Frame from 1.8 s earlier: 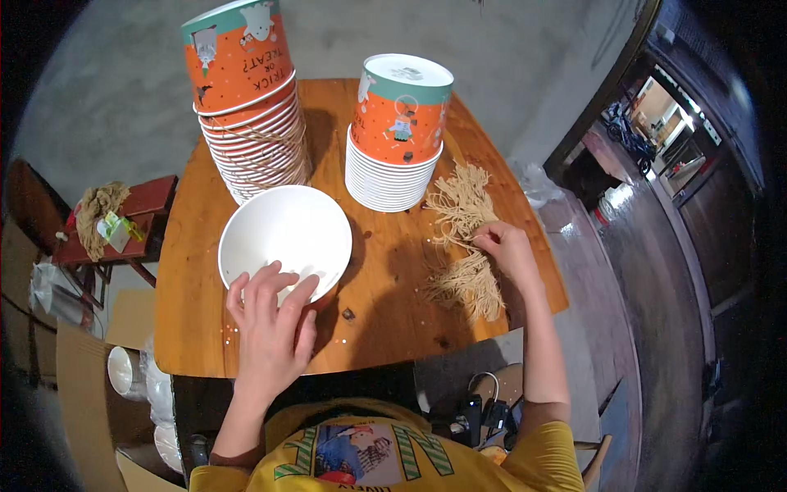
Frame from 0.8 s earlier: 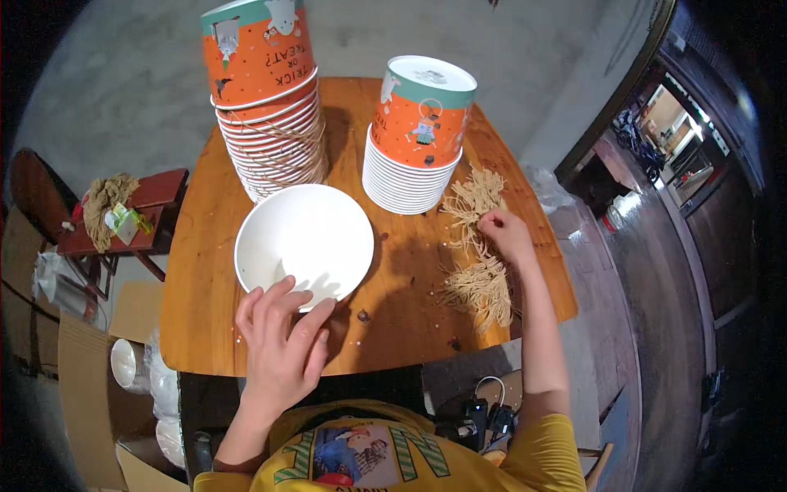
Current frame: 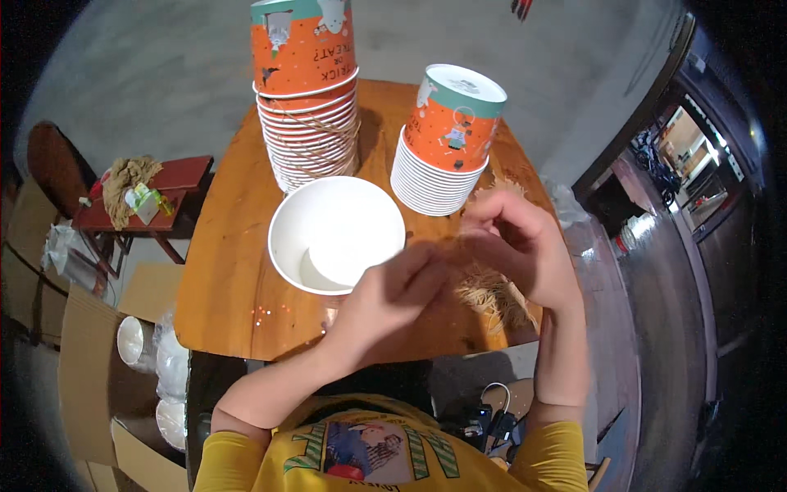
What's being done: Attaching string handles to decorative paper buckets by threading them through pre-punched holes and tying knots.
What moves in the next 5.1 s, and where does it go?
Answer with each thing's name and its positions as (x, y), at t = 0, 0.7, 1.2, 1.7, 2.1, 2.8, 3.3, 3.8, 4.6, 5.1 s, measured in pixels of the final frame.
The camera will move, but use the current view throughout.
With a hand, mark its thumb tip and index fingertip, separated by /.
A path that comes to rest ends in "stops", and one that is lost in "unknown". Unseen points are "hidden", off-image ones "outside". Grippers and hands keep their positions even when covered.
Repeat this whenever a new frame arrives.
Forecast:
orange paper bucket with white inside: (336, 236) (336, 236) (336, 236) (350, 235) (336, 227) (340, 223) (335, 223) (321, 224) (331, 225) (338, 228)
single piece of tan twine: (460, 246) (426, 298) (409, 304) (413, 300) (407, 302) (410, 298) (409, 297) (408, 294) (404, 268) (394, 255)
left hand: (437, 280)/(444, 250) (390, 332)/(385, 326) (366, 338)/(357, 334) (293, 287)/(303, 270) (339, 288)/(353, 269) (349, 279)/(364, 256) (358, 278)/(366, 255) (361, 251)/(358, 253) (383, 228)/(381, 231) (390, 244)/(394, 245)
right hand: (472, 239)/(467, 229) (397, 332)/(385, 311) (385, 333)/(384, 329) (374, 307)/(371, 308) (373, 294)/(379, 293) (378, 284)/(386, 289) (374, 278)/(383, 284) (370, 272)/(378, 273) (381, 269)/(386, 269) (402, 246)/(402, 247)

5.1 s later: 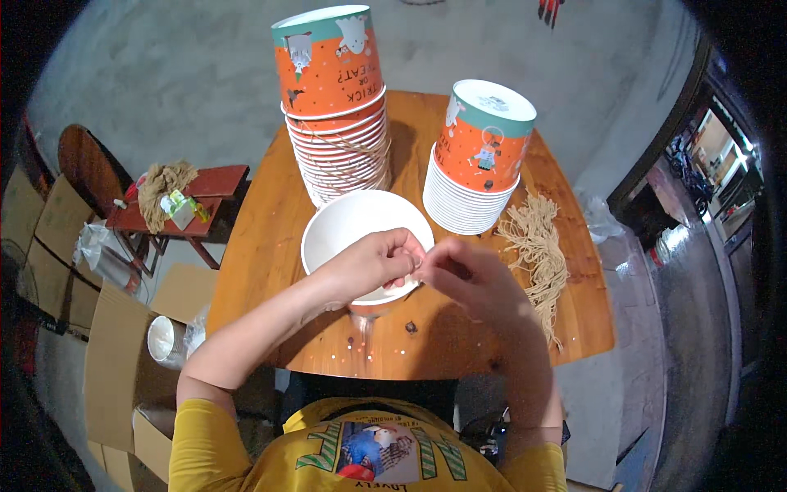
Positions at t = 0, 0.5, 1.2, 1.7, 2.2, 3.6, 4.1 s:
single piece of tan twine: (421, 278) (430, 269) (419, 280) (427, 268) (415, 268) (417, 268) (424, 261)
left hand: (417, 267)/(421, 268) (424, 268)/(431, 273) (425, 273)/(432, 270) (415, 270)/(418, 257) (410, 274)/(418, 250) (408, 269)/(404, 264) (418, 274)/(415, 256)
right hand: (427, 271)/(428, 271) (434, 250)/(435, 248) (422, 288)/(431, 282) (445, 270)/(445, 259) (421, 272)/(433, 267) (419, 272)/(431, 272) (428, 264)/(432, 262)

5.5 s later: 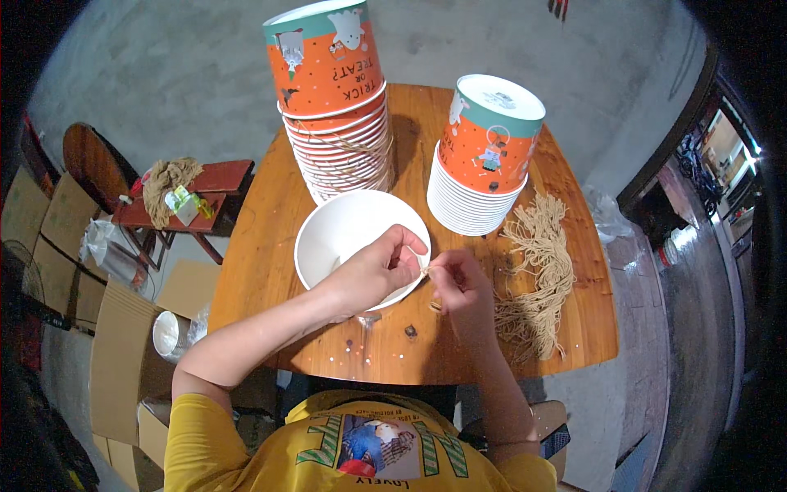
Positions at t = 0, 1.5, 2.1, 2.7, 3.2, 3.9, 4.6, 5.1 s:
orange paper bucket with white inside: (363, 251) (365, 246) (364, 248) (390, 255) (390, 253) (379, 265) (368, 270) (368, 270)
single piece of tan twine: (428, 273) (422, 280) (425, 292) (375, 265) (376, 260) (403, 226) (455, 238) (447, 248)
left hand: (418, 271)/(420, 255) (412, 269)/(413, 258) (400, 299)/(393, 275) (372, 288)/(361, 283) (358, 306)/(355, 289) (299, 263)/(309, 256) (389, 237)/(386, 241) (433, 241)/(431, 230)
right hand: (429, 271)/(435, 267) (420, 293)/(426, 288) (442, 303)/(446, 295) (389, 263)/(389, 258) (396, 249)/(398, 247) (491, 199)/(474, 199) (516, 238)/(509, 242) (469, 246)/(477, 210)

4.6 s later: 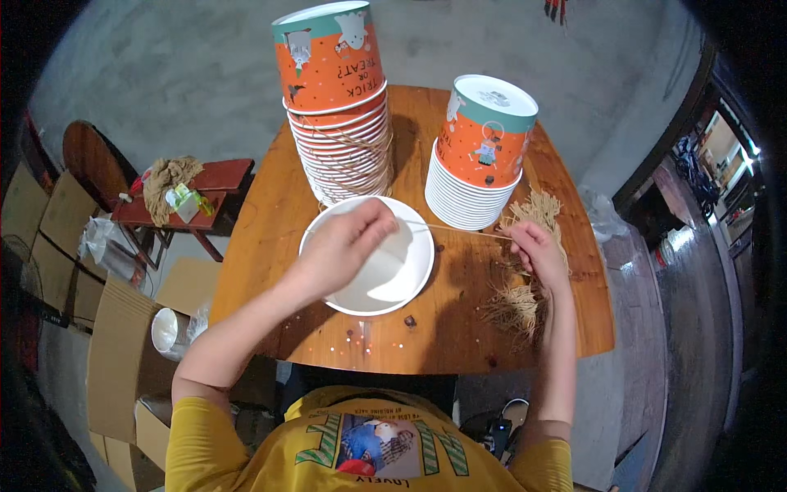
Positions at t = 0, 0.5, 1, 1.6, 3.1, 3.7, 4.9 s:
orange paper bucket with white inside: (368, 256) (368, 256) (368, 256) (362, 241) (360, 232) (358, 247) (371, 238)
single piece of tan twine: (453, 230) (446, 235) (446, 254) (436, 249) (402, 243) (390, 241) (418, 229)
left hand: (391, 226)/(387, 231) (432, 227)/(430, 218) (419, 244)/(419, 234) (371, 304)/(370, 292) (382, 287)/(377, 266) (328, 262)/(341, 238) (366, 259)/(369, 243)
right hand: (512, 232)/(505, 235) (467, 234)/(474, 200) (483, 276)/(471, 271) (499, 235)/(497, 230) (445, 261)/(442, 267) (412, 254)/(409, 253) (406, 273)/(414, 270)

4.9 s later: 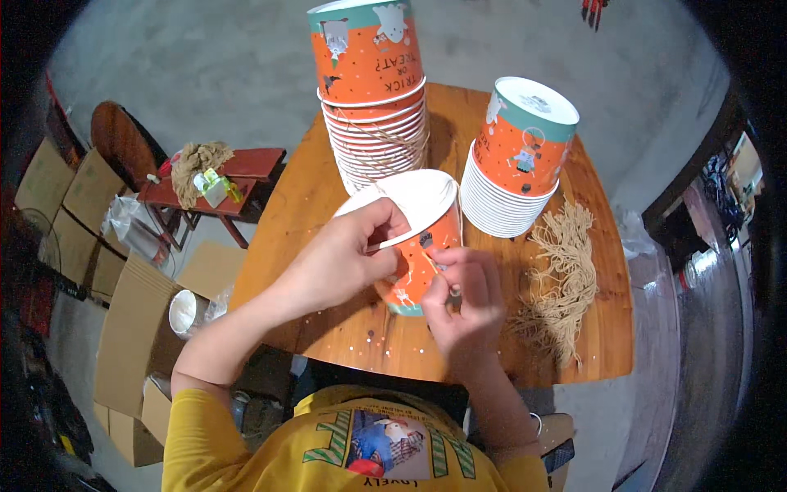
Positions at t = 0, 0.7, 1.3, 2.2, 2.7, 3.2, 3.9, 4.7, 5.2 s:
orange paper bucket with white inside: (403, 240) (396, 239) (385, 236) (387, 238) (395, 240) stops
single piece of tan twine: (453, 234) (448, 210) (431, 212) (428, 239) (433, 245) (438, 246) stops
left hand: (396, 260)/(400, 244) (403, 264)/(412, 244) (414, 271)/(422, 263) (436, 251)/(433, 251) (437, 273)/(436, 274) (445, 268)/(443, 270) (437, 268)/(444, 264) (437, 273)/(439, 251) (437, 274)/(434, 271)
right hand: (436, 279)/(445, 277) (431, 276)/(442, 275) (431, 279)/(440, 274) (444, 269)/(443, 261) (445, 236)/(446, 227) (449, 275)/(459, 263) (449, 285)/(448, 278) (446, 279)/(457, 273) (445, 275)/(456, 272)

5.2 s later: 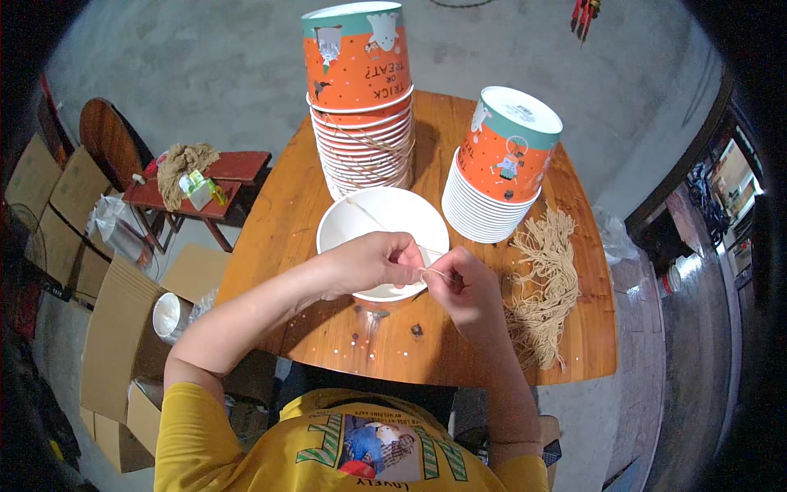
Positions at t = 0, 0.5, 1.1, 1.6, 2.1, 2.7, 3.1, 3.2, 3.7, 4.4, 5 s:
left hand: (420, 278)/(418, 275) (418, 275)/(416, 271) (425, 280)/(427, 258) (421, 277)/(422, 249) (424, 279)/(423, 250) (427, 283)/(429, 252) (427, 285)/(429, 251) (426, 287)/(432, 252) (420, 281)/(423, 271) (418, 282)/(423, 263) (397, 305)/(389, 292)
right hand: (428, 279)/(439, 275) (430, 283)/(440, 279) (437, 280)/(444, 279) (433, 280)/(439, 276) (438, 286)/(443, 278) (439, 295)/(449, 278) (439, 287)/(446, 280) (438, 289)/(446, 281) (441, 282)/(449, 280) (439, 289)/(443, 284) (453, 273)/(452, 266)

